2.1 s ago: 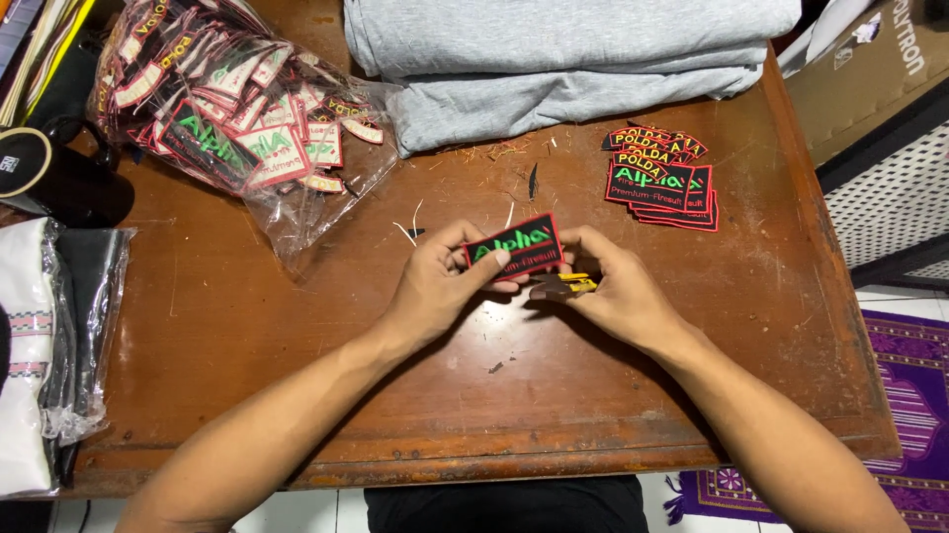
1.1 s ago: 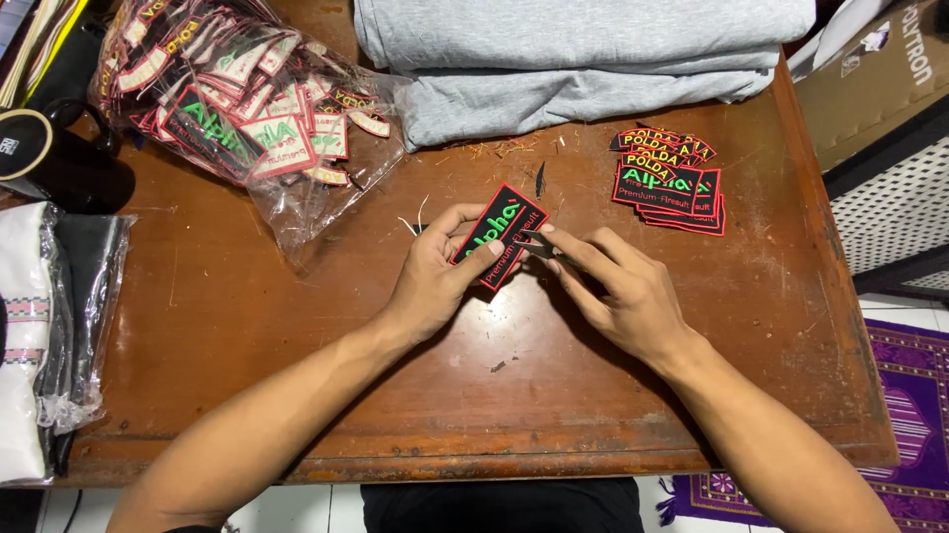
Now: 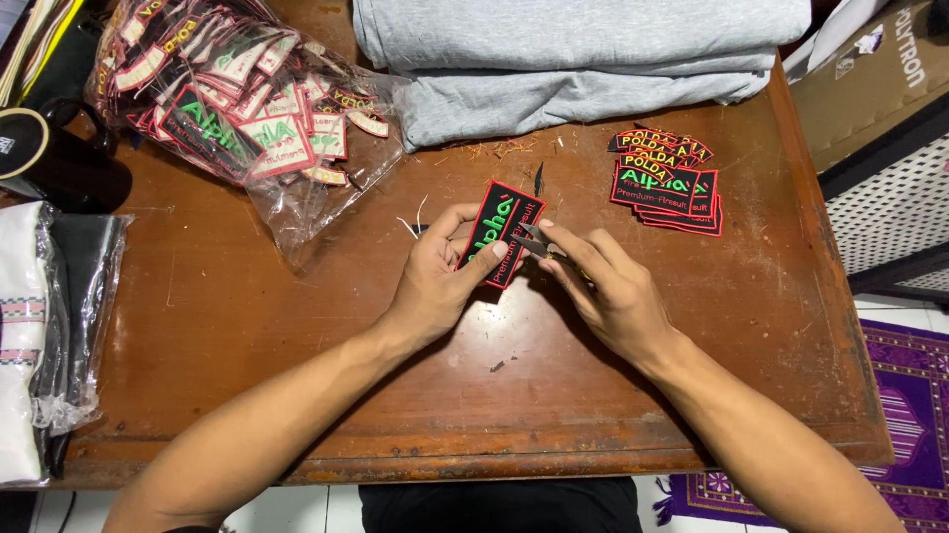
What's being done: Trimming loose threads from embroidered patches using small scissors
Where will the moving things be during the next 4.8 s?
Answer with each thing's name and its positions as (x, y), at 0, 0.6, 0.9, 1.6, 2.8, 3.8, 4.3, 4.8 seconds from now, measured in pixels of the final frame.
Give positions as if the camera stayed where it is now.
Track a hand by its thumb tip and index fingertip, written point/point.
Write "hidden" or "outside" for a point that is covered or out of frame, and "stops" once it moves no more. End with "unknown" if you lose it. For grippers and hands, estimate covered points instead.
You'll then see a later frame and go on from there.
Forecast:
black Alpha patch with red border: (503, 235) (501, 235) (501, 237) (498, 233) (499, 238) (517, 275) (526, 251) (530, 248)
left hand: (503, 241)/(501, 206) (504, 244)/(501, 210) (504, 244)/(501, 208) (498, 239)/(497, 212) (511, 241)/(514, 232) (518, 266)/(512, 229) (506, 250)/(490, 218) (518, 266)/(504, 211)

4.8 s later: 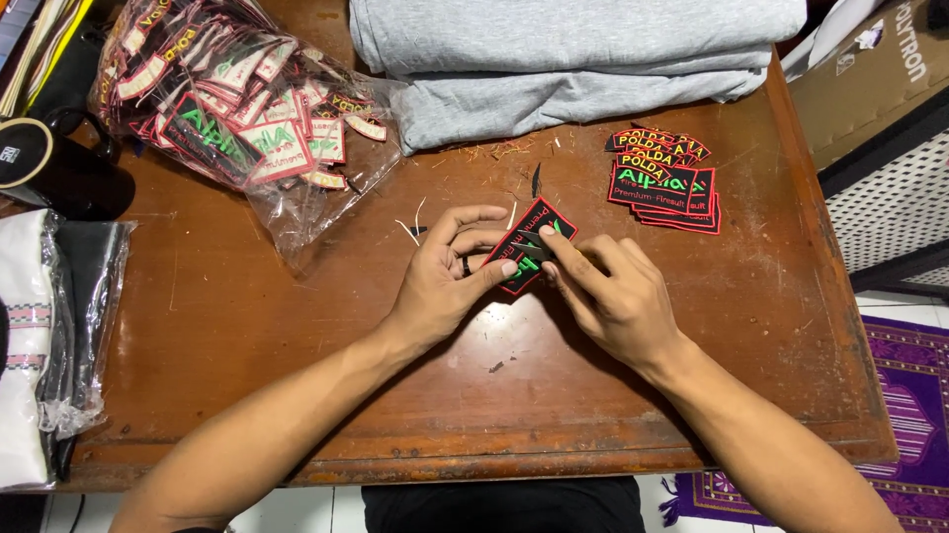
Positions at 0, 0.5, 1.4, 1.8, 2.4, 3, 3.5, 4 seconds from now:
black Alpha patch with red border: (526, 249) (526, 246) (524, 245) (526, 244) (521, 260) (523, 263) stops
yellow-handled thread snips: (560, 256) (566, 255) (573, 245) (586, 233) (561, 257) stops
left hand: (515, 267)/(500, 212) (512, 264)/(494, 206) (511, 260)/(496, 207) (505, 254)/(494, 209) (489, 244)/(496, 215) (493, 246)/(498, 216) stops
right hand: (553, 267)/(541, 237) (554, 269)/(540, 242) (565, 249)/(552, 223) (583, 233)/(581, 196) (551, 268)/(542, 239) (549, 272)/(539, 241) (551, 274)/(539, 249) (553, 272)/(541, 253)

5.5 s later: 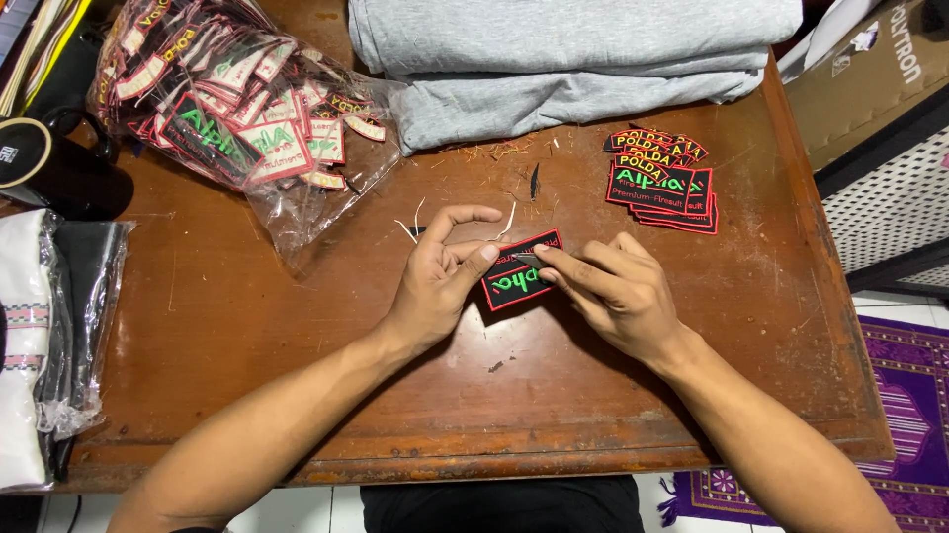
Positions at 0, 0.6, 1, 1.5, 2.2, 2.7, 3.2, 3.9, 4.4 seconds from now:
black Alpha patch with red border: (523, 269) (522, 269) (524, 272) (525, 274) (518, 254) (526, 266) (502, 256) (505, 285) (507, 285)
yellow-handled thread snips: (558, 265) (558, 265) (555, 267) (556, 267) (607, 234) (592, 255) (575, 277) (591, 263) (568, 291)
left hand: (494, 250)/(497, 215) (493, 248)/(496, 216) (498, 253)/(501, 219) (499, 253)/(502, 218) (486, 238)/(490, 213) (498, 257)/(504, 225) (507, 246)/(515, 242) (516, 271)/(515, 273) (512, 263)/(519, 266)
right hand: (552, 272)/(539, 254) (553, 274)/(540, 251) (551, 275)/(538, 254) (552, 274)/(536, 256) (566, 240)/(578, 197) (557, 257)/(558, 252) (537, 282)/(525, 261) (558, 265)/(551, 245) (531, 303)/(522, 284)

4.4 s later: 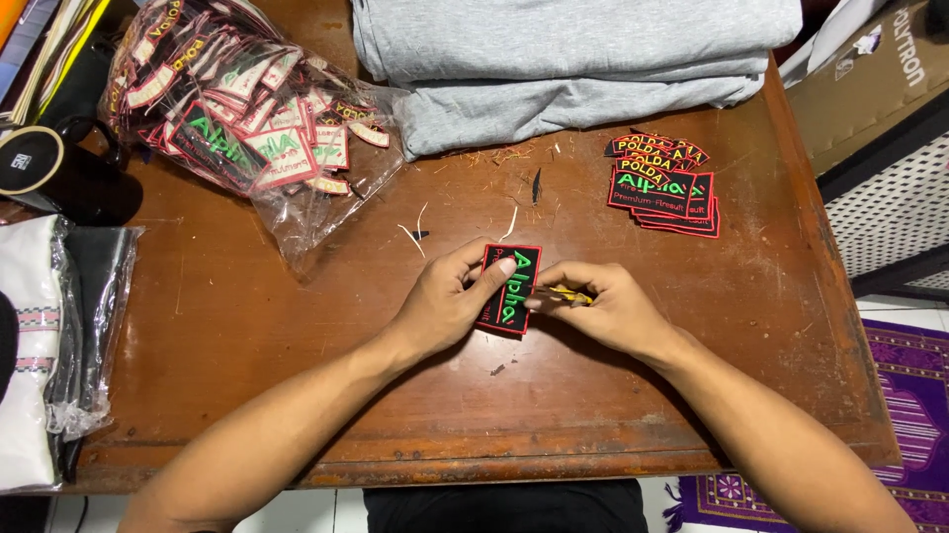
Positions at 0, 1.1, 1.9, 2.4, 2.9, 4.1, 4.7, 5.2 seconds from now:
black Alpha patch with red border: (507, 289) (508, 236) (515, 249) (493, 234) (494, 233) (489, 250) (498, 250) (504, 262)
yellow-handled thread snips: (568, 295) (578, 251) (590, 264) (557, 259) stops
left hand: (512, 266)/(519, 270) (486, 242)/(485, 230) (519, 262)/(513, 256) (505, 256)/(487, 181) (498, 251)/(488, 187) (490, 245)/(481, 242) (501, 254)/(477, 240) (499, 256)/(490, 241)
right hand: (531, 306)/(522, 287) (560, 266)/(566, 240) (553, 264)/(552, 250) (556, 271)/(543, 233) (562, 272)/(543, 239) (549, 268)/(534, 237) stops

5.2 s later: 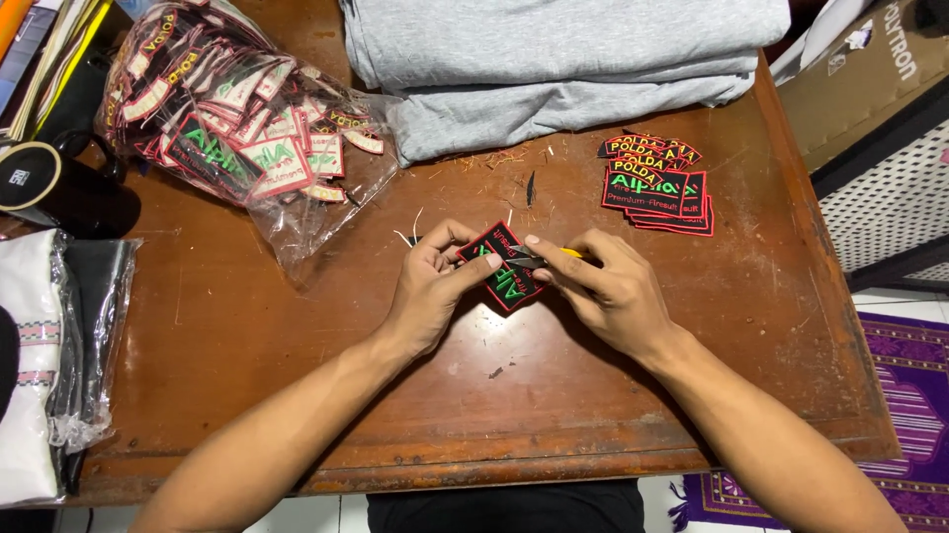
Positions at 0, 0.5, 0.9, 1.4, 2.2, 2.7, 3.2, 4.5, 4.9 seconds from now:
yellow-handled thread snips: (552, 259) (562, 254) (564, 257) (563, 257) (577, 248) (573, 253) (564, 256) stops
right hand: (542, 271)/(530, 245) (554, 271)/(536, 246) (558, 274)/(536, 250) (559, 276)/(536, 255) (570, 262)/(551, 247) (566, 275)/(545, 247) (562, 274)/(538, 250) (556, 267)/(536, 254) (557, 266)/(539, 254)

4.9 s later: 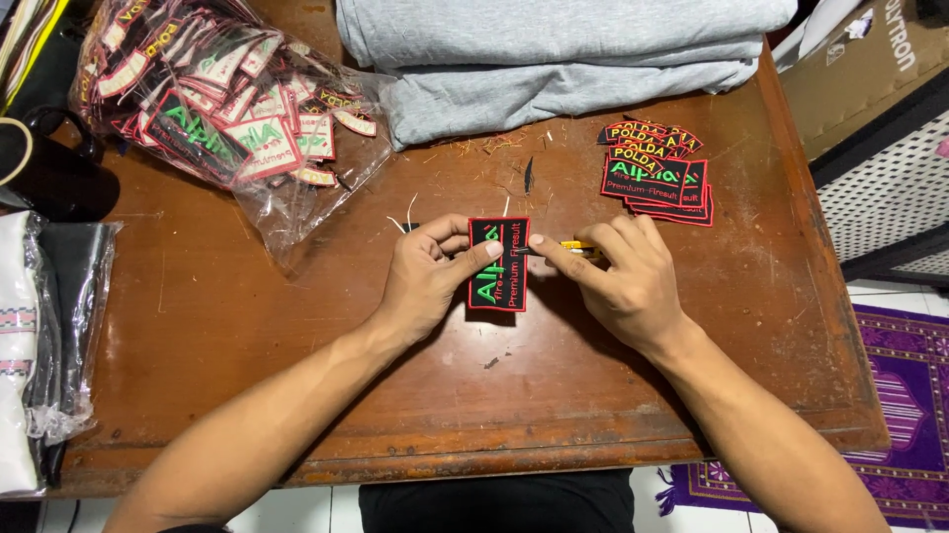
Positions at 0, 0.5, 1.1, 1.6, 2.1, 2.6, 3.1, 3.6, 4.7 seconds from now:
black Alpha patch with red border: (498, 264) (498, 263) (492, 262) (493, 257) (486, 261) (502, 289) (531, 243) (526, 235) (507, 249)
yellow-handled thread snips: (562, 249) (564, 250) (610, 208) (560, 243) (567, 240) (573, 272) (605, 241) (603, 236) (586, 252)
left hand: (499, 246)/(496, 233) (500, 245)/(497, 232) (489, 236)/(492, 228) (485, 234)/(492, 217) (487, 235)/(484, 214) (513, 268)/(522, 256) (491, 232)/(483, 207) (481, 226)/(475, 203) (496, 250)/(501, 206)
right hand: (557, 255)/(538, 242) (556, 257)/(536, 244) (610, 201)/(593, 177) (549, 252)/(538, 221) (556, 253)/(551, 216) (533, 278)/(530, 254) (573, 236)/(570, 237) (570, 246)/(569, 235) (550, 260)/(548, 254)

